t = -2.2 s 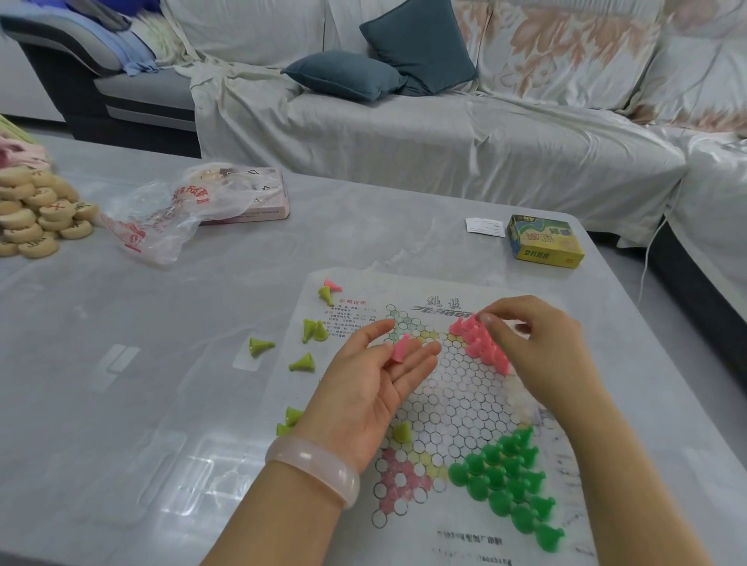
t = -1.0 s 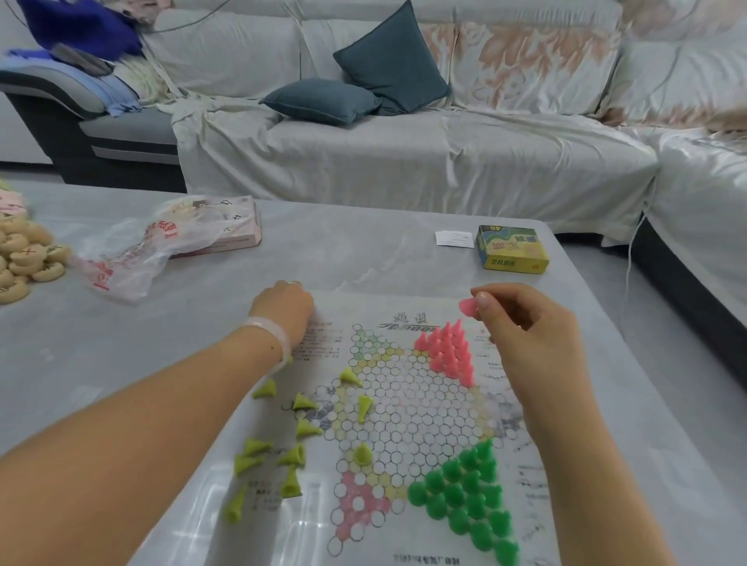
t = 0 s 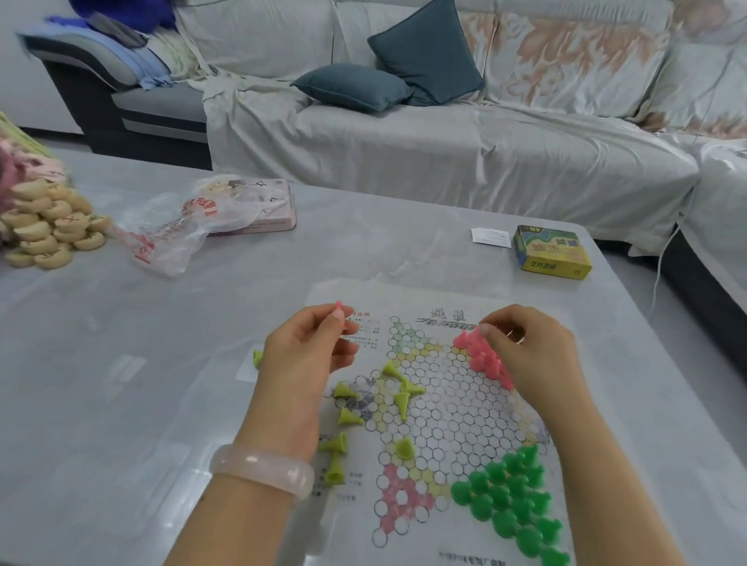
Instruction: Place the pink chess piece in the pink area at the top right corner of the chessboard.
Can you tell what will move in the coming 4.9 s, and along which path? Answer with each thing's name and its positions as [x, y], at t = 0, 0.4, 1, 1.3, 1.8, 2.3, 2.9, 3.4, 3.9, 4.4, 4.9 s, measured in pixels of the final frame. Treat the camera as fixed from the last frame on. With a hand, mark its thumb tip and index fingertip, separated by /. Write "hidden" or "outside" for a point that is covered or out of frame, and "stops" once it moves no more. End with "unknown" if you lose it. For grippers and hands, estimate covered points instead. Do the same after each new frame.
pink cone chess piece: [476, 335] [468, 348] [463, 353] stops
pink cone chess piece: [340, 308] [363, 313] [369, 312] [372, 313] [371, 315] [405, 341] [453, 329] [448, 344] stops
left hand: [338, 311]/[357, 308] [365, 315]/[380, 305] [369, 316]/[385, 306] [370, 317]/[387, 307] [371, 320]/[387, 310] [413, 337]/[403, 341] [407, 365]/[413, 365] [399, 368]/[401, 374] [332, 346]/[336, 356] [301, 362]/[308, 369] [317, 359]/[323, 367]
right hand: [485, 321]/[478, 325] [465, 336]/[462, 337] [462, 342]/[458, 342] [461, 344]/[458, 343] [456, 345]/[455, 337] [405, 324]/[396, 326] [459, 315]/[454, 322] [439, 335]/[440, 341] [449, 324]/[446, 315] [482, 315]/[475, 312] [465, 320]/[459, 319]

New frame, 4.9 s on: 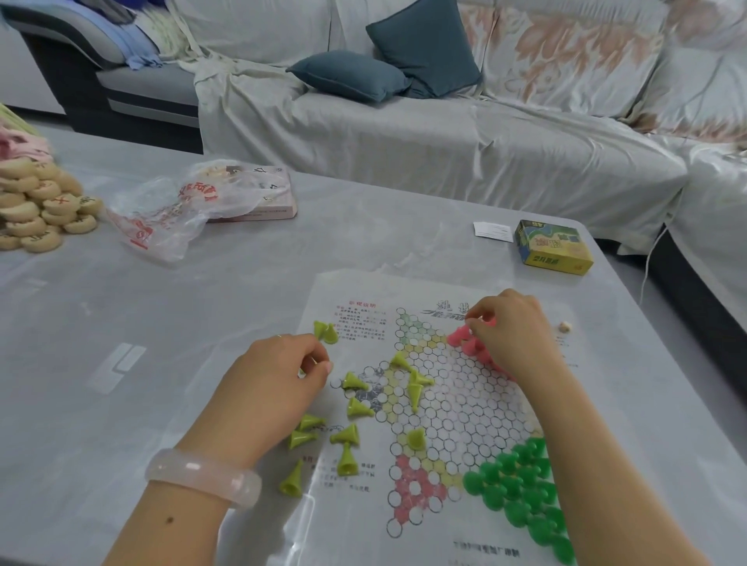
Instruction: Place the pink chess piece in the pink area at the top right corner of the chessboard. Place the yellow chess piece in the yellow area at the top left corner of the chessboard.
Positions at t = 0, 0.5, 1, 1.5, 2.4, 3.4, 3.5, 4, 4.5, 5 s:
yellow-green cone chess piece: [416, 439] [416, 439] [416, 439] [416, 439] [267, 360] [285, 346] [339, 330] [483, 315] [474, 311] [355, 366]
yellow-green cone chess piece: [354, 382] [354, 382] [354, 382] [354, 382] [279, 350] hidden hidden [300, 352] [300, 352] hidden
yellow-green cone chess piece: [315, 367] [315, 367] [315, 367] [294, 359] [262, 348] hidden hidden [281, 350] [281, 350] hidden
yellow-green cone chess piece: [400, 362] [400, 362] [400, 362] [400, 362] [328, 355] [317, 351] stops
left hand: [329, 349]/[334, 357] [325, 343]/[329, 356] [310, 341]/[314, 354] [323, 362]/[323, 353] [243, 353]/[247, 357] [291, 362]/[302, 355] [287, 361]/[292, 361] [410, 382]/[419, 365] [357, 350]/[365, 349] [287, 327]/[301, 324]
right hand: [473, 312]/[466, 311] [475, 315]/[469, 316] [490, 300]/[477, 299] [418, 429]/[394, 353] [263, 373]/[273, 362] [291, 358]/[286, 359] [340, 336]/[336, 341] [482, 321]/[481, 300] [470, 315]/[474, 302] [354, 362]/[352, 356]

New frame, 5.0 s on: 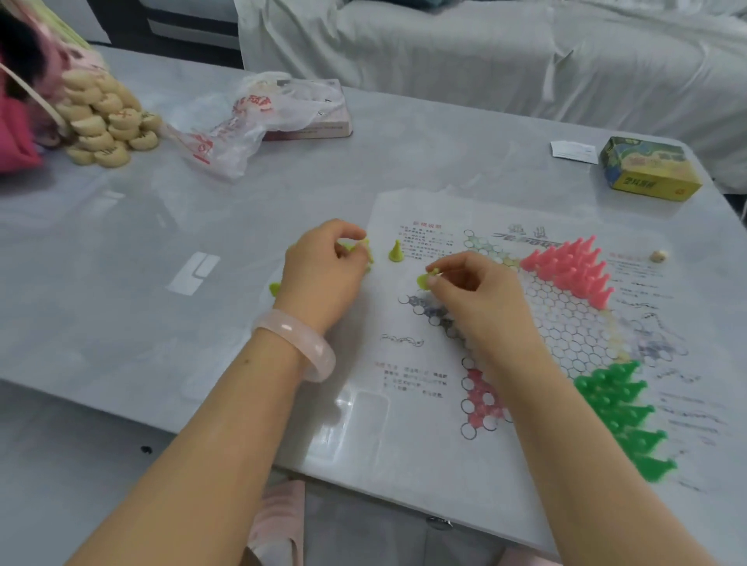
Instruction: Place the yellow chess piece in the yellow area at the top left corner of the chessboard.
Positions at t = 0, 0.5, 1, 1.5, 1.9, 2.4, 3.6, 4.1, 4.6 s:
yellow-green cone chess piece: [426, 281] [401, 296] stops
yellow-green cone chess piece: hidden hidden [375, 267] [423, 263] [442, 271] [421, 287] hidden [419, 290] [419, 290]
yellow-green cone chess piece: hidden hidden hidden [342, 276] [328, 275] [326, 286] [410, 280] [448, 279] [417, 306]
yellow-green cone chess piece: hidden hidden hidden hidden hidden hidden [380, 292] [325, 275] [334, 276]
left hand: [357, 238]/[370, 237] [316, 250]/[334, 235] [353, 244]/[393, 239] [338, 243]/[354, 225] [339, 255]/[348, 244] [340, 276]/[347, 252] [402, 289]/[428, 252] [348, 257]/[355, 240] [338, 274]/[347, 240]
right hand: [426, 276]/[423, 270] [402, 289]/[397, 282] [376, 269]/[375, 275] [419, 270]/[412, 255] [443, 267]/[443, 259] [422, 282]/[420, 276] [424, 281]/[400, 269] [443, 273]/[446, 276] [417, 300]/[424, 305]

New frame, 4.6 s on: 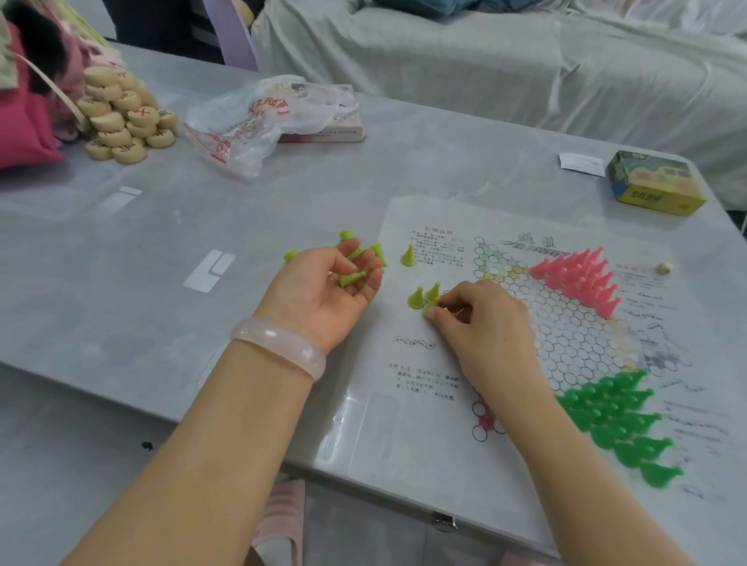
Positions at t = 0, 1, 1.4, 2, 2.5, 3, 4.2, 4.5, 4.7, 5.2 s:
yellow-green cone chess piece: [350, 278] [408, 280] [421, 264] [430, 279] [481, 280] [452, 292] hidden hidden hidden [450, 290]
yellow-green cone chess piece: hidden hidden hidden [323, 289] [323, 289] hidden [392, 280] [410, 283] [427, 274] [470, 299]
left hand: [355, 276]/[365, 243] [402, 246]/[427, 246] [421, 254]/[436, 244] [424, 276]/[448, 264] [325, 268]/[325, 256] [321, 281]/[320, 272] [383, 259]/[399, 258] [402, 260]/[411, 234] [384, 252]/[389, 230] [322, 310]/[327, 296]
right hand: [430, 304]/[437, 309] [430, 277]/[417, 265] [424, 283]/[426, 263] [427, 273]/[422, 263] [486, 268]/[475, 262] [461, 279]/[452, 277] [427, 273]/[411, 256] [415, 280]/[408, 272] [432, 270]/[428, 265] [473, 291]/[468, 286]

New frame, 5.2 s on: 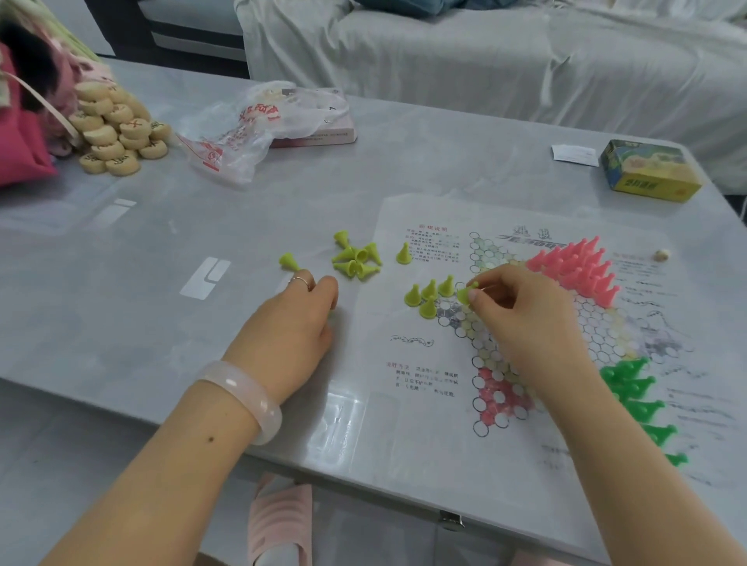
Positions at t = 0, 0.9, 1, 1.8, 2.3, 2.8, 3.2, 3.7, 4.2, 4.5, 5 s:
yellow-green cone chess piece: [466, 294] [446, 302] stops
yellow-green cone chess piece: hidden hidden [379, 300] [452, 291] [445, 319] stops
yellow-green cone chess piece: hidden [353, 280] [369, 279] [400, 265] [374, 268] [413, 280] [470, 272] [495, 268] [461, 281] stops
left hand: [319, 312]/[323, 298] [356, 280]/[367, 281] [376, 283]/[391, 282] [414, 267]/[432, 263] [367, 254]/[375, 251] [406, 288]/[394, 273] [381, 270]/[388, 264] [361, 273]/[365, 265] [346, 260]/[356, 257] [364, 258]/[376, 257] [434, 268]/[422, 260]
right hand: [468, 286]/[463, 281] [456, 290]/[453, 285] [461, 281]/[457, 282] [450, 285]/[448, 275] [446, 313]/[448, 311] [448, 288]/[444, 277] [477, 266]/[472, 259] [502, 258]/[494, 254] [473, 270]/[462, 269] [475, 275]/[471, 256] [439, 265]/[429, 257]

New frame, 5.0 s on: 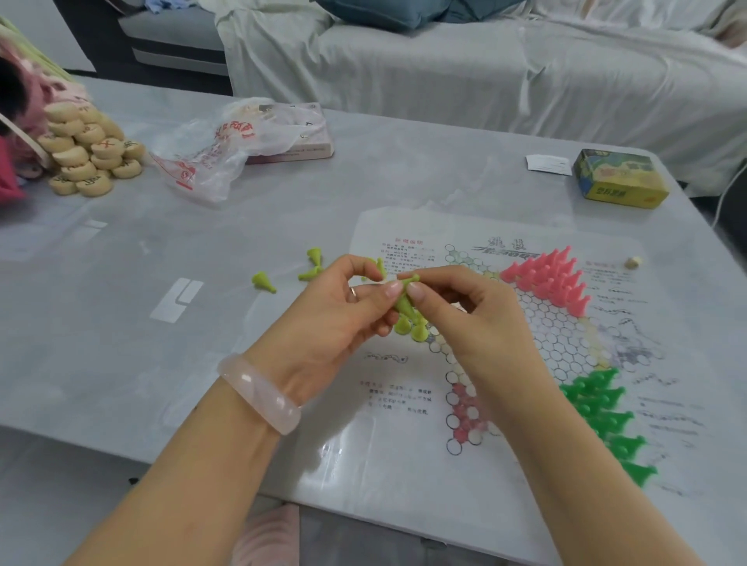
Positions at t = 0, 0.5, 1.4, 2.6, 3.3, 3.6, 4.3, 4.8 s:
yellow-green cone chess piece: [404, 298] [446, 309] hidden [437, 311] stops
yellow-green cone chess piece: hidden [349, 286] [399, 297] [445, 325] [437, 328] stops
yellow-green cone chess piece: hidden hidden hidden hidden [352, 279] [405, 275] [459, 288] [440, 348]
yellow-green cone chess piece: [263, 281] [263, 281] [263, 281] hidden [341, 310] [384, 310] [389, 304] [375, 299]
left hand: [402, 286]/[389, 278] [336, 270]/[363, 270] [393, 287]/[393, 282] [323, 273]/[315, 266] [348, 275]/[356, 278] [395, 281]/[413, 272] [389, 276]/[413, 265] [374, 274]/[393, 277]
right hand: [406, 284]/[395, 276] [453, 298]/[445, 297] [402, 299]/[391, 283] [451, 311]/[443, 312] [443, 313]/[442, 308] [418, 295]/[414, 277] [470, 284]/[465, 283] [443, 336]/[443, 335]

